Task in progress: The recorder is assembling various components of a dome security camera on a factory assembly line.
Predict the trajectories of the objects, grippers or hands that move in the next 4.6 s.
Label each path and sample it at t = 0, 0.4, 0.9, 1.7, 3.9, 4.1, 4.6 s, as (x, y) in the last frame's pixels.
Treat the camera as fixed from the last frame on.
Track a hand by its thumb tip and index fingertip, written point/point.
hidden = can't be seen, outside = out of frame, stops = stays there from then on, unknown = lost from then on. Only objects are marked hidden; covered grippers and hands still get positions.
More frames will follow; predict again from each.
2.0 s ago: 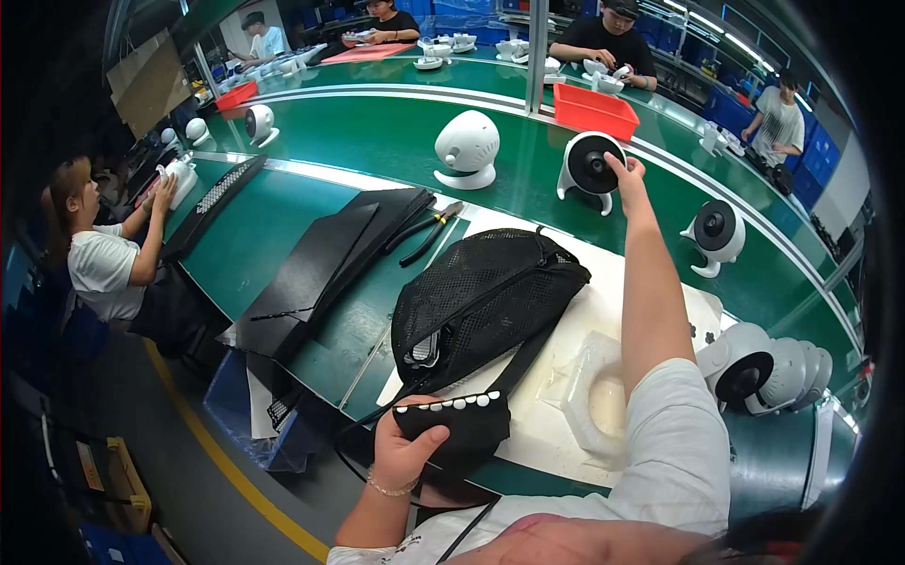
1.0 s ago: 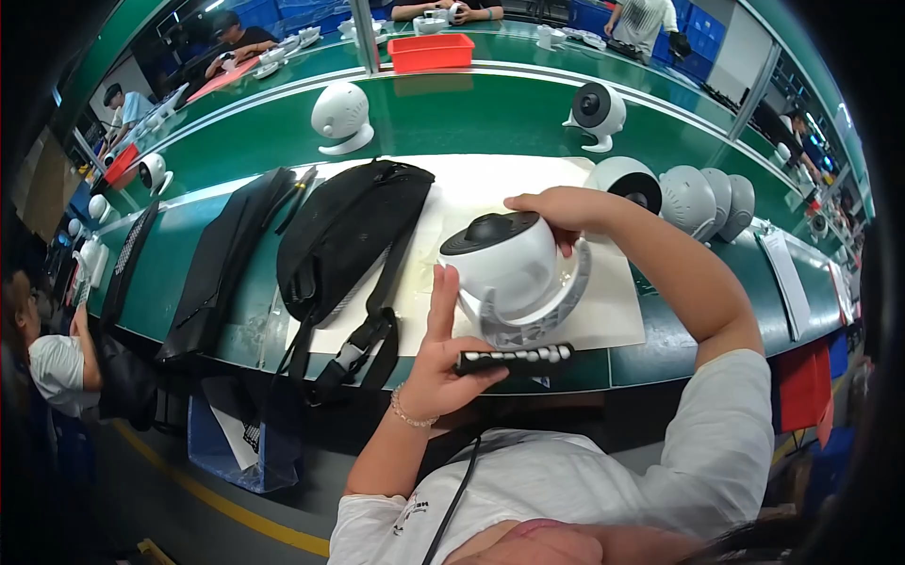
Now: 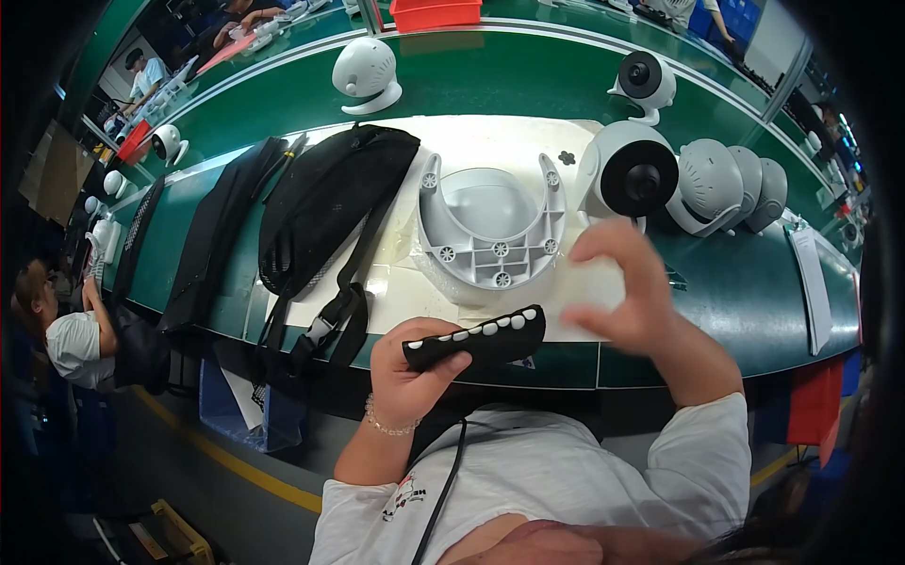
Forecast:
black sheet of adhesive foot pads: (475, 340) (490, 342) (481, 336) (491, 335) (505, 337) stops
small black round foot pad: hidden hidden hidden hidden (562, 131) (558, 129) (547, 183)
left hand: (468, 355)/(459, 345) (490, 365)/(471, 344) (480, 351)/(461, 336) (493, 347)/(477, 335) (486, 346)/(484, 332) stops
right hand: (557, 306)/(565, 248) (533, 348)/(530, 300) (551, 330)/(547, 301) (544, 322)/(537, 313) (577, 185)/(585, 96) (577, 188)/(581, 103) (586, 238)/(561, 206)

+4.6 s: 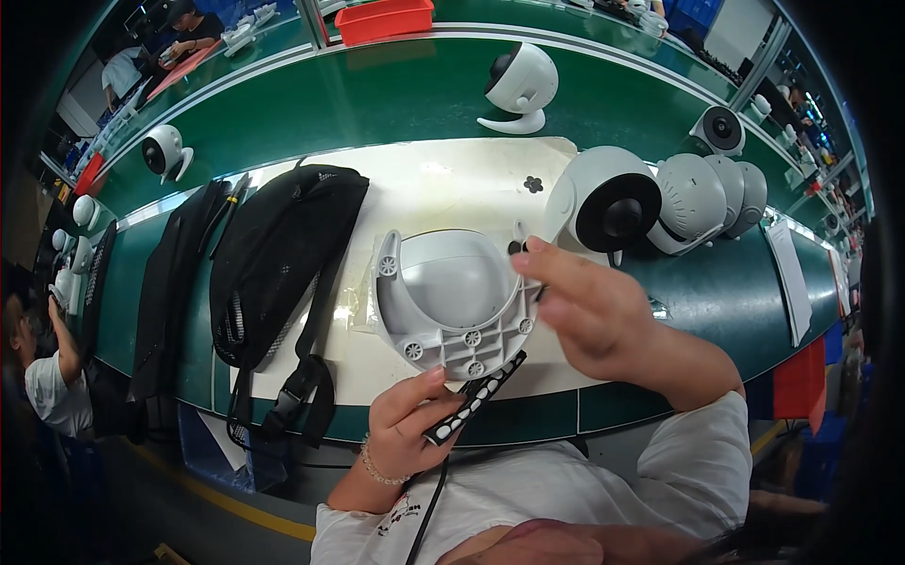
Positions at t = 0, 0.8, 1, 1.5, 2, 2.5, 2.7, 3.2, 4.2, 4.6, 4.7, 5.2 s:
black sheet of adhesive foot pads: (475, 398) (494, 398) (492, 395) (481, 394) (480, 396) stops
white dome camera: (522, 82) (579, 96) (570, 92) (526, 121) (504, 151) stops
small black round foot pad: (515, 249) hidden hidden hidden hidden (528, 321) (525, 322) (525, 320) hidden hidden hidden (524, 323)
small black round foot pad: hidden hidden hidden hidden (588, 92) (535, 258) (539, 258) (545, 269) (471, 335) stops
left hand: (459, 407)/(455, 401) (464, 415)/(476, 400) (461, 414)/(473, 397) (454, 412)/(464, 394) (457, 411)/(462, 396) (455, 399)/(452, 394) (456, 397)/(451, 392) (458, 394)/(455, 388) (461, 396)/(460, 387) (458, 400)/(465, 383) (461, 397)/(463, 387) (475, 403)/(457, 390)
right hand: (559, 300)/(533, 292) (578, 60)/(613, 43) (574, 59)/(611, 40) (533, 92)/(547, 38) (568, 195)/(589, 99) (544, 325)/(539, 255) (542, 326)/(541, 255) (546, 327)/(547, 273) (495, 331)/(494, 321) (500, 341)/(497, 324) (501, 347)/(496, 322) (506, 387)/(497, 345)

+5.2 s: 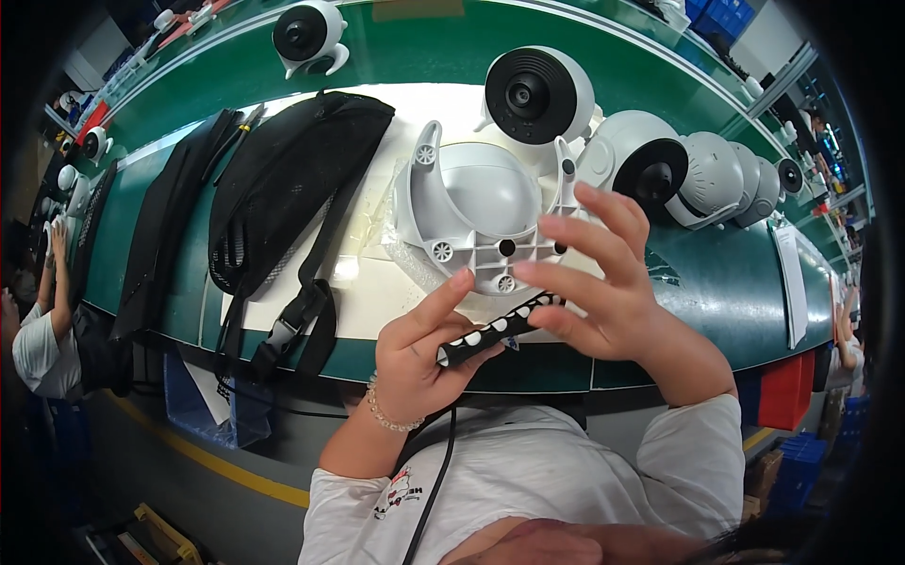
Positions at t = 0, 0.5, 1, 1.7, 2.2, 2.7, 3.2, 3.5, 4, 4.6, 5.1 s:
black sheet of adhesive foot pads: (495, 331) (495, 338) (475, 351) (455, 369) (475, 332) (471, 332) (474, 330) (478, 330) (479, 330) (487, 326) (486, 323)
small black round foot pad: hidden hidden hidden (458, 348) (443, 258) (426, 166) (412, 88) (401, 82) (465, 175) (454, 256) (452, 254)
small black round foot pad: hidden hidden (520, 358) (501, 374) (468, 456) (443, 239) (417, 45) (408, 54) (503, 106) (442, 160) (461, 205)
left hand: (494, 342)/(479, 323) (490, 352)/(469, 339) (482, 353)/(461, 342) (468, 359)/(455, 345) (445, 362)/(443, 346) (467, 340)/(441, 328) (471, 340)/(454, 326) (475, 338)/(457, 323) (478, 339)/(462, 327) stops
right hand: (537, 317)/(529, 270) (530, 357)/(541, 348) (512, 361)/(511, 362) (479, 380)/(493, 383) (471, 418)/(462, 471) (472, 193)/(453, 90) (460, 153)/(426, 42) (468, 150)/(408, 48) (498, 207)/(466, 101) (482, 254)/(448, 155) (500, 273)/(452, 211)

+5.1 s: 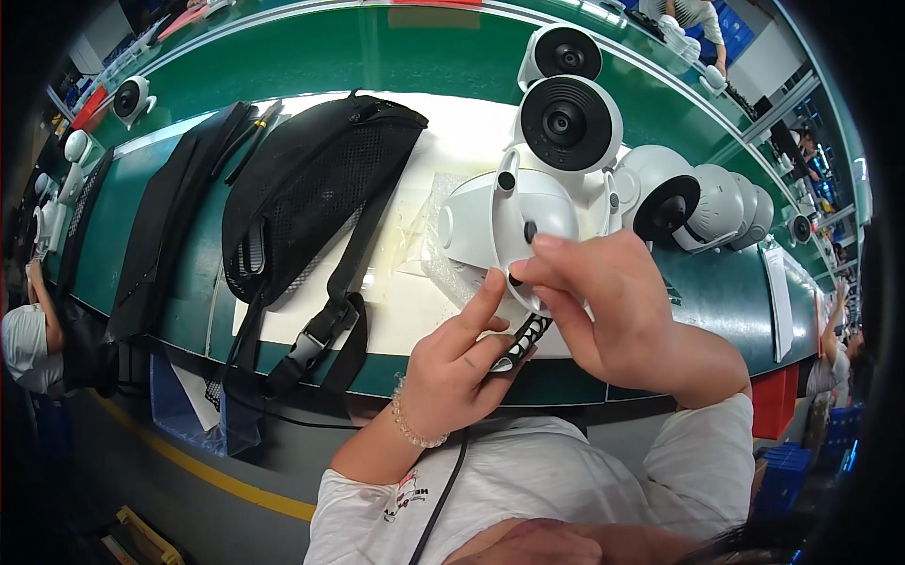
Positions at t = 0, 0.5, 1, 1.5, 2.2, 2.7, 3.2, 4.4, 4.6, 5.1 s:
black sheet of adhesive foot pads: (522, 340) (532, 348) (529, 342) (526, 341) (529, 340) (530, 338) (532, 339) (507, 341) (493, 344) (464, 342)
white dome camera: (515, 230) (521, 226) (503, 221) (497, 221) (496, 223) (502, 220) (508, 218) (489, 228) (473, 241) (611, 58)
small black round foot pad: (505, 181) (505, 181) (505, 181) (505, 181) (505, 181) (505, 181) (505, 181) (505, 181) (483, 181) hidden
small black round foot pad: (515, 277) (513, 270) (513, 270) (513, 270) (513, 270) (513, 270) (513, 270) (513, 270) (488, 275) hidden
small black round foot pad: (530, 232) (577, 295) (554, 307) (551, 310) (554, 301) (558, 300) (557, 298) (536, 303) (518, 311) hidden
left hand: (515, 354)/(505, 340) (518, 356)/(512, 345) (521, 352)/(517, 343) (523, 349)/(515, 338) (523, 348)/(514, 336) (516, 344)/(511, 337) (518, 346)/(517, 336) (503, 348)/(494, 336) (490, 347)/(476, 339) (455, 360)/(440, 347)
right hand: (553, 296)/(535, 240) (578, 307)/(588, 290) (576, 314)/(577, 305) (583, 323)/(584, 310) (582, 307)/(582, 294) (584, 307)/(585, 293) (586, 314)/(585, 300) (617, 230)/(613, 190) (592, 228)/(574, 218) (669, 44)/(667, 47)

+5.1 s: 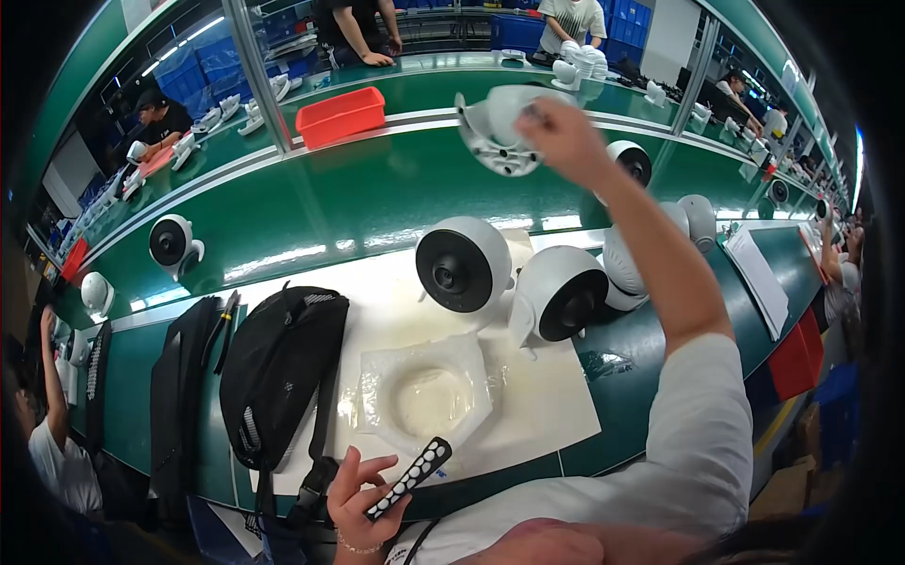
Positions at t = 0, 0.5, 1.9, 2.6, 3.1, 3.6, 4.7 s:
black sheet of adhesive foot pads: (410, 477) (416, 475) (501, 438) (499, 443) (495, 460) (469, 472) (469, 489)
white dome camera: (512, 127) (704, 198) stops
white dome camera: (626, 263) (626, 263) (626, 263) (626, 263) (626, 263) (634, 254) (712, 267)
white dome camera: (628, 164) (628, 164) (665, 172) (701, 233) (723, 239) stops
white dome camera: (670, 227) (670, 227) (670, 227) (670, 227) (759, 275) (748, 271) (748, 271)
left hand: (410, 490)/(389, 487) (414, 488)/(387, 483) (490, 457)/(476, 444) (474, 470)/(473, 467) (485, 480)/(480, 475) (455, 491)/(445, 467) (461, 502)/(451, 495)
right hand: (526, 128)/(527, 129) (498, 220)/(508, 211) (622, 193)/(624, 188) (670, 276)/(669, 272) (703, 287)/(702, 285) (624, 280)/(651, 237) (595, 322)/(623, 255)

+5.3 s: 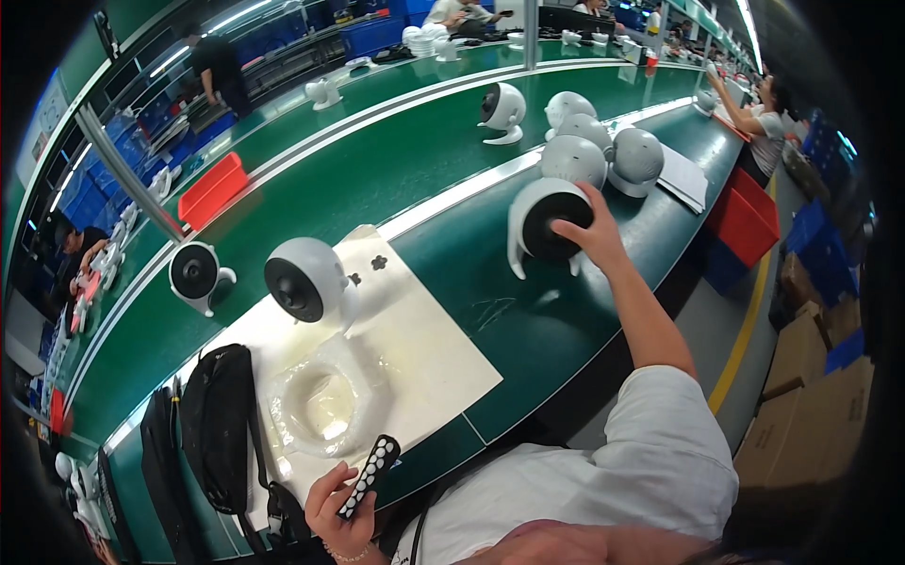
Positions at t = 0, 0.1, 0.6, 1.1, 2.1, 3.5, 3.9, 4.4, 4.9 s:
black sheet of adhesive foot pads: (368, 476) (365, 478) (366, 481) (363, 491) (342, 478) (340, 468) (389, 474) (354, 478) (346, 488)
white dome camera: (305, 281) (305, 281) (305, 281) (309, 276) (498, 166) stops
white dome camera: (552, 220) (589, 222) (668, 186) (663, 196) stops
white dome camera: (195, 271) (195, 271) (195, 271) (195, 271) (195, 271) (258, 222) (289, 420) stops
left hand: (374, 492)/(349, 488) (370, 491)/(347, 488) (372, 494)/(351, 491) (368, 506)/(349, 503) (349, 490)/(324, 489) (344, 481)/(330, 479) (385, 489)/(374, 483) (339, 488)/(279, 443) (357, 506)/(336, 504)
right hand: (560, 225)/(579, 184) (596, 222)/(618, 190) (645, 178)/(680, 166) (315, 290)/(321, 219) (397, 208)/(388, 192) (280, 182)/(289, 178) (287, 324)/(319, 354) (311, 369)/(339, 368) (369, 427)/(342, 405)

